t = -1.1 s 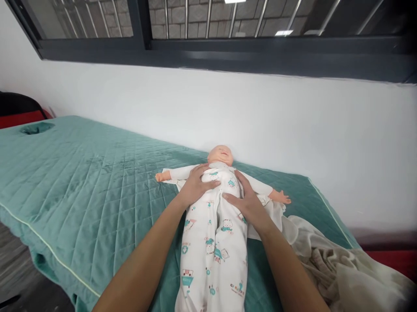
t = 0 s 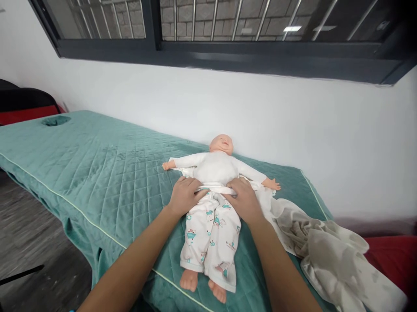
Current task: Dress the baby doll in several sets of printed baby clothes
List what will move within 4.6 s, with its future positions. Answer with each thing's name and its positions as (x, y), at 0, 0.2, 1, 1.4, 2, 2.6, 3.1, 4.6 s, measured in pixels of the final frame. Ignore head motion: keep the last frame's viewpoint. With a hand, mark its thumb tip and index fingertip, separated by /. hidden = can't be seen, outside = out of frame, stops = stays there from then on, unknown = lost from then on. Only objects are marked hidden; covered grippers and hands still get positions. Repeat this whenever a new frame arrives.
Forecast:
white printed baby pants: (212, 231) (211, 235) (216, 214) (215, 212) (206, 230) (202, 249) outside hidden
left hand: (206, 188)/(200, 190) (202, 194)/(195, 194) (198, 179)/(204, 174) (197, 184)/(201, 183) (189, 205)/(195, 202) (190, 265)/(197, 215) (172, 298)/(197, 243) unknown
right hand: (224, 189)/(226, 192) (225, 196)/(228, 199) (227, 208)/(239, 187) (230, 200)/(236, 201) (222, 227)/(227, 236) (199, 282)/(211, 237) outside/(217, 283) unknown

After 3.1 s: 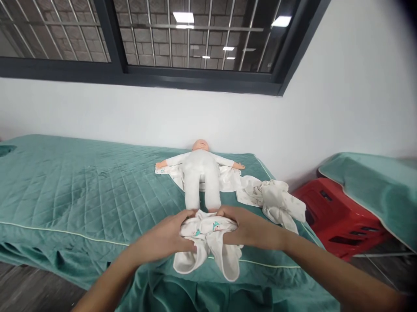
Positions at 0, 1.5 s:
white printed baby pants: (207, 238) (161, 168)
left hand: (193, 245)/(200, 212) (142, 117)/(134, 125)
right hand: (222, 238)/(217, 225) (181, 153)/(164, 144)

